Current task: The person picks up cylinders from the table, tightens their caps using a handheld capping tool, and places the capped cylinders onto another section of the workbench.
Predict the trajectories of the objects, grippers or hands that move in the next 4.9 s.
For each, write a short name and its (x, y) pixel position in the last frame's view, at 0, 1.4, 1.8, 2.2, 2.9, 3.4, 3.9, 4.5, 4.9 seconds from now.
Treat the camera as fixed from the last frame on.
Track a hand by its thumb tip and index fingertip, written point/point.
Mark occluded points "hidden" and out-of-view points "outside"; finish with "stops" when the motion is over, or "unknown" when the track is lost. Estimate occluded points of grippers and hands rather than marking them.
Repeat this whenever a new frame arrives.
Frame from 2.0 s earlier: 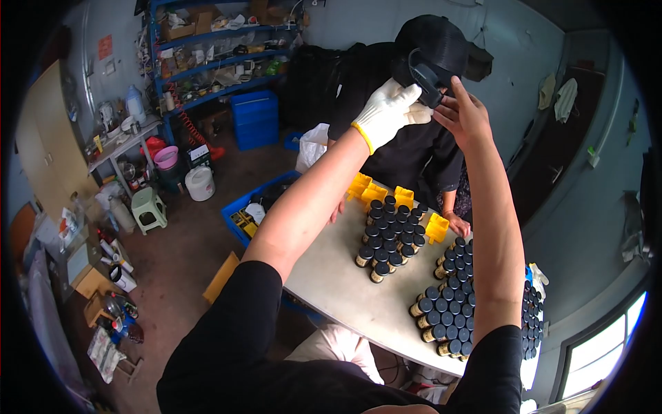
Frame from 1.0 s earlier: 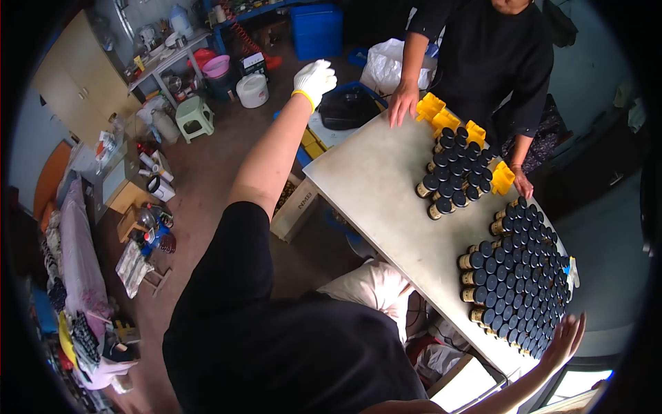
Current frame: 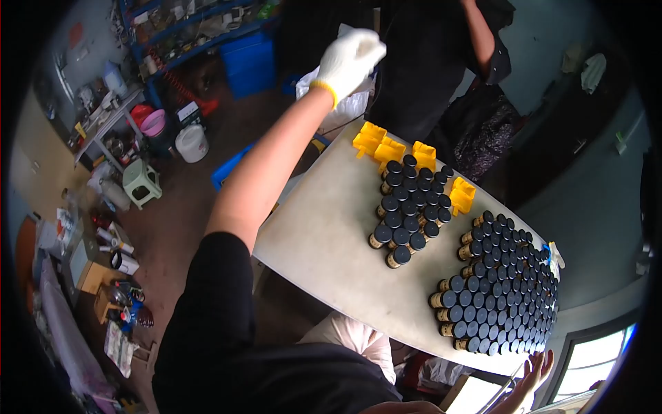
blue handheld capping tool: hidden outside (515, 402) (504, 375) (495, 380) (487, 382) stops
black-capped brass cylinder: (443, 299) (443, 299) (445, 297) (432, 314) (431, 373) (442, 380) (444, 384) (450, 379) (450, 378)
left hand: (380, 52)/(376, 44) (420, 317)/(421, 307) (443, 313)/(445, 295) (439, 328)/(432, 324) (434, 390)/(430, 382) (442, 388)/(446, 383) (446, 399)/(443, 393) (451, 388)/(456, 377) (451, 387)/(454, 377)
right hand: (545, 354)/(550, 349) outside/(504, 412) (519, 400)/(518, 389) (498, 370)/(510, 354) (516, 373)/(513, 367) (508, 377)/(502, 372) stops

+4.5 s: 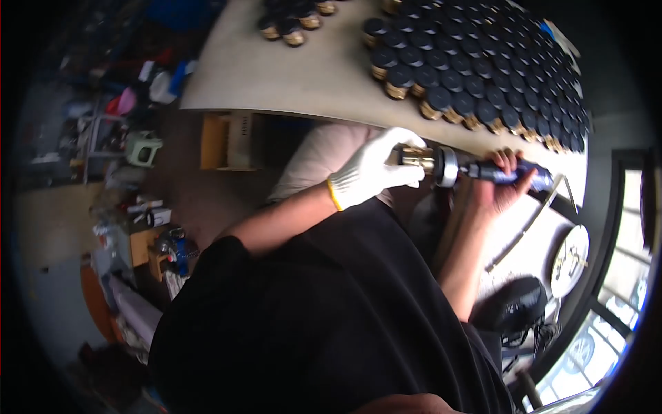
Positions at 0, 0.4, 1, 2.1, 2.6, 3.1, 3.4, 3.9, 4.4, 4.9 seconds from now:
black-capped brass cylinder: (417, 158) (424, 163) (269, 60) (263, 37) stops
black-capped brass cylinder: (374, 31) (374, 31) (374, 31) (415, 171) (421, 179) (420, 163) (418, 165) (291, 66) (277, 46) (277, 46)
black-capped brass cylinder: (398, 81) (398, 81) (398, 81) (398, 81) (398, 81) (398, 81) (398, 81) (398, 81) (397, 79) (423, 166)
left hand: (418, 171)/(421, 150) (426, 175)/(427, 157) (282, 64)/(267, 52) (421, 191)/(415, 182) (426, 203)/(419, 198) (427, 176)/(425, 162) (427, 173)/(426, 162) (299, 71)/(283, 54) (407, 98)/(389, 76) (427, 189)/(426, 169)
right hand: (537, 173)/(523, 157) (533, 171)/(522, 162) (527, 164)/(515, 147) (527, 163)/(514, 149) (528, 165)/(516, 150) (531, 166)/(520, 157) (529, 166)/(518, 155) (525, 162)/(514, 148) (531, 168)/(519, 147) (535, 172)/(522, 155)

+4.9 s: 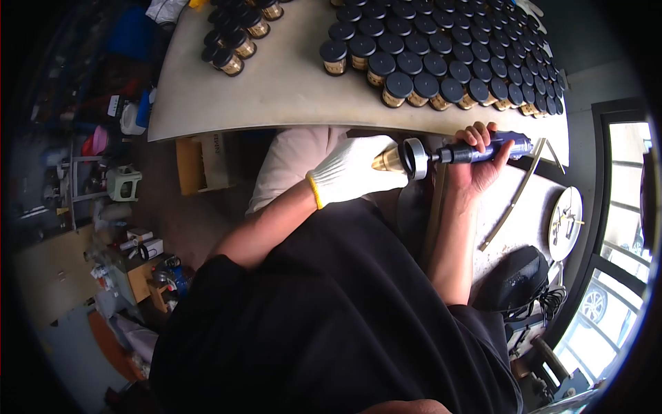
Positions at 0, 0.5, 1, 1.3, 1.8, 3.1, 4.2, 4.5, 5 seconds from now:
black-capped brass cylinder: (393, 158) (398, 165) (390, 152) (392, 155) (277, 106) (207, 74) stops
black-capped brass cylinder: (334, 56) (334, 56) (334, 56) (334, 56) (334, 56) (396, 164) (388, 156) (344, 124) (258, 38)
left hand: (400, 182)/(396, 161) (402, 184)/(388, 168) (392, 168)/(392, 141) (400, 171)/(398, 143) (290, 112)/(270, 91) (400, 179)/(384, 165) (397, 169)/(391, 144) (359, 134)/(354, 112) (346, 48)/(333, 29)

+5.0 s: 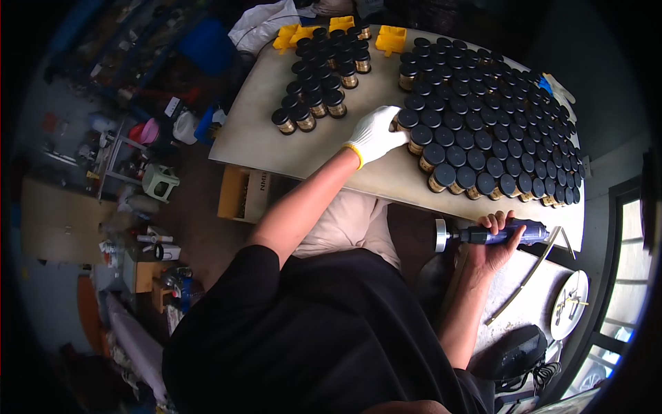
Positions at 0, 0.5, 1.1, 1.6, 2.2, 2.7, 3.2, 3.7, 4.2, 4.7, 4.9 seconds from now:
black-capped brass cylinder: (405, 121) (407, 208) (429, 240) (419, 228) (418, 228) hidden hidden hidden hidden (334, 103) (334, 103)
black-capped brass cylinder: (408, 76) (408, 76) (408, 76) (408, 76) (408, 76) (408, 76) (408, 76) (378, 88) (360, 124) (359, 149) (356, 150)
black-capped brass cylinder: hidden hidden hidden hidden hidden hidden (425, 67) (396, 92) (374, 110) (374, 134) (374, 134)
black-capped brass cylinder: hidden hidden hidden hidden hidden hidden hidden (411, 79) (393, 109) (385, 116) (385, 116)
left hand: (407, 134)/(400, 114) (416, 222)/(412, 213) (429, 256)/(420, 239) (424, 243)/(425, 223) (419, 238)/(421, 221) (367, 108)/(359, 89) (440, 44)/(431, 36) (418, 68)/(418, 71) (397, 89)/(393, 86) (367, 106)/(373, 105) (371, 159)/(357, 141)

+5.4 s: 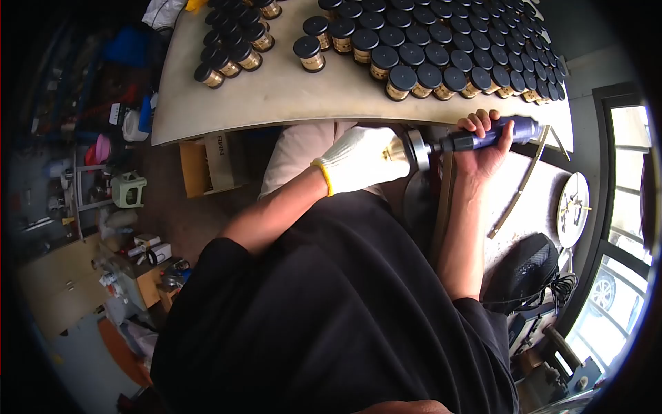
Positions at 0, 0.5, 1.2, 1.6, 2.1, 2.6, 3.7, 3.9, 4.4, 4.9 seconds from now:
black-capped brass cylinder: (396, 151) (398, 144) (401, 153) (386, 143) (382, 149) (301, 116) (249, 7) stops
black-capped brass cylinder: (308, 53) (308, 53) (308, 53) (308, 53) (308, 53) (308, 53) (398, 159) (398, 160) (372, 146) (381, 147)
left hand: (398, 164)/(389, 150) (395, 165)/(392, 151) (409, 174)/(392, 162) (394, 161)/(391, 136) (400, 159)/(394, 139) (334, 122)/(319, 98) (402, 174)/(384, 156) (403, 177)/(384, 163) (389, 163)/(381, 144) (392, 157)/(387, 140)

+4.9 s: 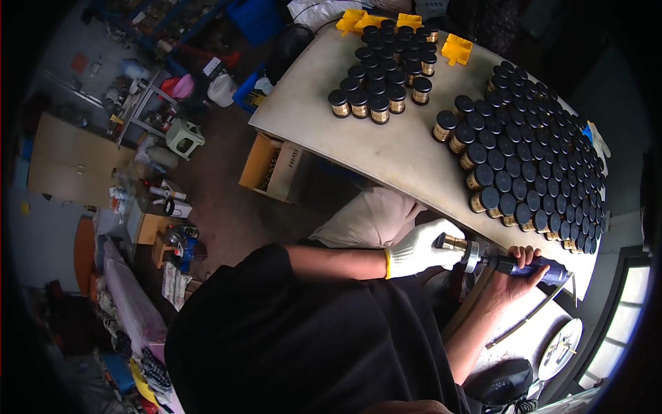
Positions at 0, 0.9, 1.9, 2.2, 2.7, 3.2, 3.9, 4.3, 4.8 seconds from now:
black-capped brass cylinder: (452, 244) (451, 246) (416, 100) stops
black-capped brass cylinder: (445, 125) (445, 125) (444, 122) (432, 158) (452, 258) (449, 255) (450, 244) (430, 189) (403, 112)
left hand: (457, 256)/(459, 241) (457, 253)/(459, 247) (452, 138)/(440, 121) (445, 170)/(441, 167) (450, 274)/(441, 256) (450, 272)/(447, 253) (456, 257)/(460, 241) (440, 201)/(440, 174) (464, 147)/(459, 131)
right hand: (547, 265)/(538, 255) (542, 262)/(534, 252) (541, 260)/(534, 242) (544, 262)/(537, 245) (540, 257)/(532, 247) (541, 260)/(535, 244) (541, 259)/(534, 250) (542, 262)/(535, 246) (542, 261)/(535, 244)

